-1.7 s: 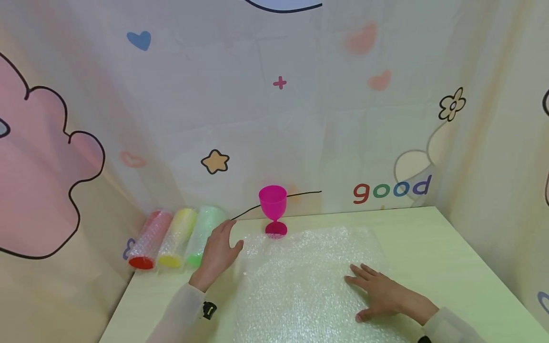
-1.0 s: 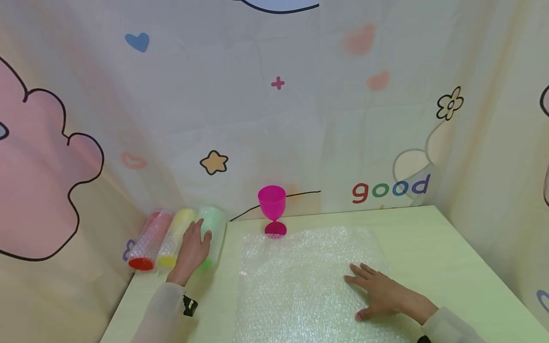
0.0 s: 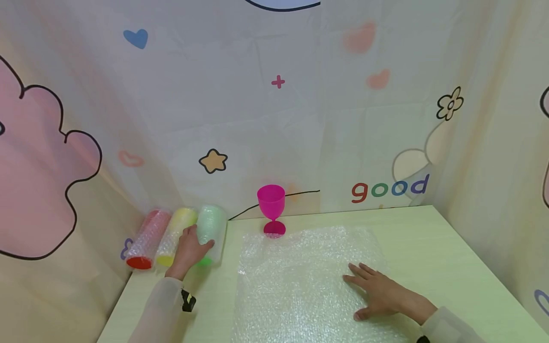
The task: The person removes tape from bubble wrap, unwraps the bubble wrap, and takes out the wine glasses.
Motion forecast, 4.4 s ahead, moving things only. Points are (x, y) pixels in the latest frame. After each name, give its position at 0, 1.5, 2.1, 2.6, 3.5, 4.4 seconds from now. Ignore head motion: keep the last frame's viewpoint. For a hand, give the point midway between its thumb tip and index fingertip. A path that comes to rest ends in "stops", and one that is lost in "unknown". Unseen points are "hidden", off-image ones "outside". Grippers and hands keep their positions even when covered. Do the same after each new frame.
green plastic wine glass: (208, 235) (210, 237) (220, 242) (255, 251) (298, 276) (304, 278)
clear bubble wrap sheet: (209, 236) (211, 238) (221, 245) (255, 254) (299, 277) (304, 280)
left hand: (211, 229) (214, 231) (225, 240) (255, 249) (295, 263) (297, 264)

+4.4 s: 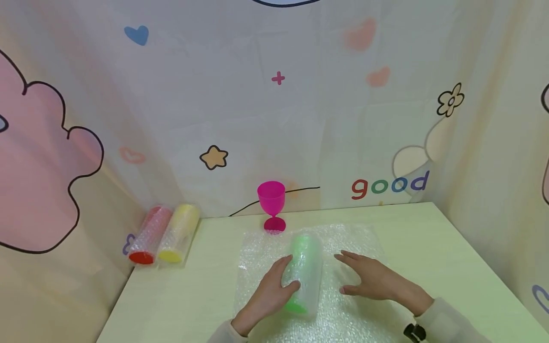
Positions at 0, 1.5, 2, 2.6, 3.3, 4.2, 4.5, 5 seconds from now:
left hand: (297, 260) (314, 272) (313, 273) (312, 268) (306, 270) (306, 254) stops
right hand: (336, 267) (313, 264) (315, 264) (317, 270) (321, 266) (311, 236) (309, 234) (316, 233)

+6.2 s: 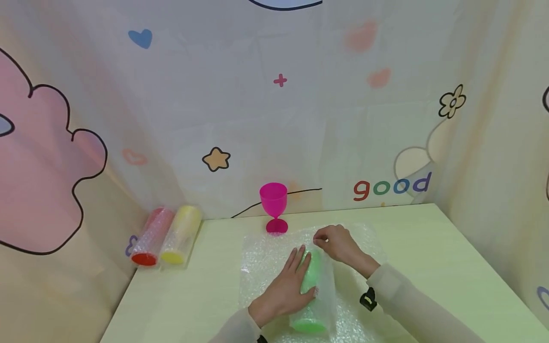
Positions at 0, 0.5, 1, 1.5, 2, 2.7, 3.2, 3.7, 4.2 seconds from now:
green plastic wine glass: (310, 289) (305, 288) (304, 289) (297, 289) (296, 290) (282, 291) (283, 291) (272, 291) (263, 290)
clear bubble wrap sheet: (315, 289) (315, 287) (317, 287) (326, 288) (325, 289) (317, 291) (317, 289) (311, 289) (307, 290)
left hand: (313, 263) (305, 261) (316, 267) (307, 264) (308, 269) (284, 269) (302, 270) (279, 274) (263, 272)
right hand: (315, 237) (332, 232) (327, 232) (342, 231) (329, 270) (335, 280) (333, 282) stops

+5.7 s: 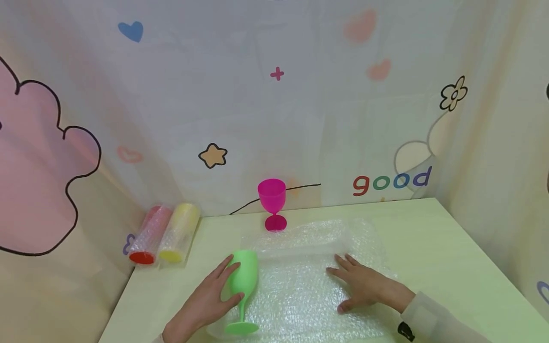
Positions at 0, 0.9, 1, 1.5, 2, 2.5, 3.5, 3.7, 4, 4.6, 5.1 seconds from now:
green plastic wine glass: (244, 290) (241, 289) (241, 289) (239, 290) (235, 288) (231, 279) (214, 257) (215, 244) (220, 225) (232, 206) (238, 201)
left hand: (246, 271) (245, 295) (245, 299) (248, 306) (239, 302) (238, 293) (230, 272) (232, 258) (238, 241) (249, 221) (253, 214)

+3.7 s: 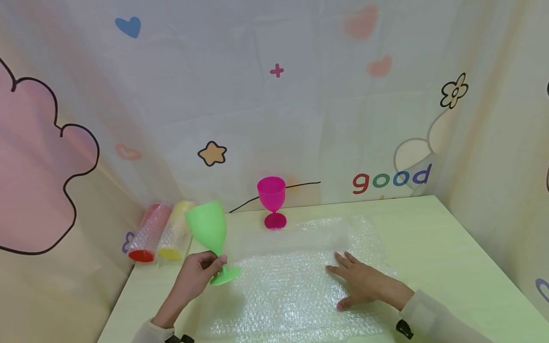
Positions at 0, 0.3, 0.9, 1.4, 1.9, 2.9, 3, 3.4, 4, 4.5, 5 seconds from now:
green plastic wine glass: (214, 242) (220, 223) (232, 204) (237, 199) (243, 202) (247, 205) stops
left hand: (232, 256) (238, 239) (248, 219) (252, 212) (253, 215) (252, 215) (248, 214) (236, 222) (203, 223) (191, 226) (188, 229)

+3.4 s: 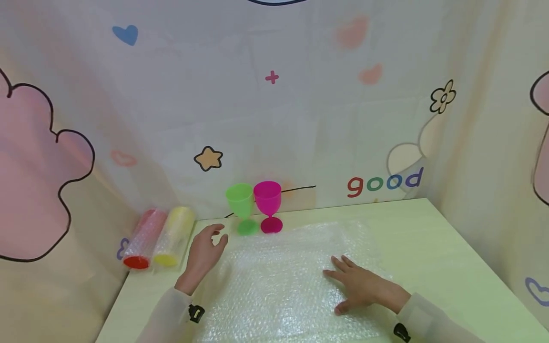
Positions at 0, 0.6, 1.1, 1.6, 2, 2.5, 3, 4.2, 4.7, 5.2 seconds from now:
yellow wine glass in bubble wrap: (173, 237) (173, 237) (175, 237) (176, 237) (179, 238) (177, 234) (185, 230) (276, 270) (287, 276) (292, 278)
left hand: (232, 226) (199, 227) (187, 231) (184, 234) (188, 231) (185, 228) (192, 228) (274, 259) (284, 264) (288, 268)
right hand: (329, 284) (330, 284) (329, 283) (329, 283) (329, 283) (329, 283) (328, 283) (329, 284) (321, 276) (308, 259)

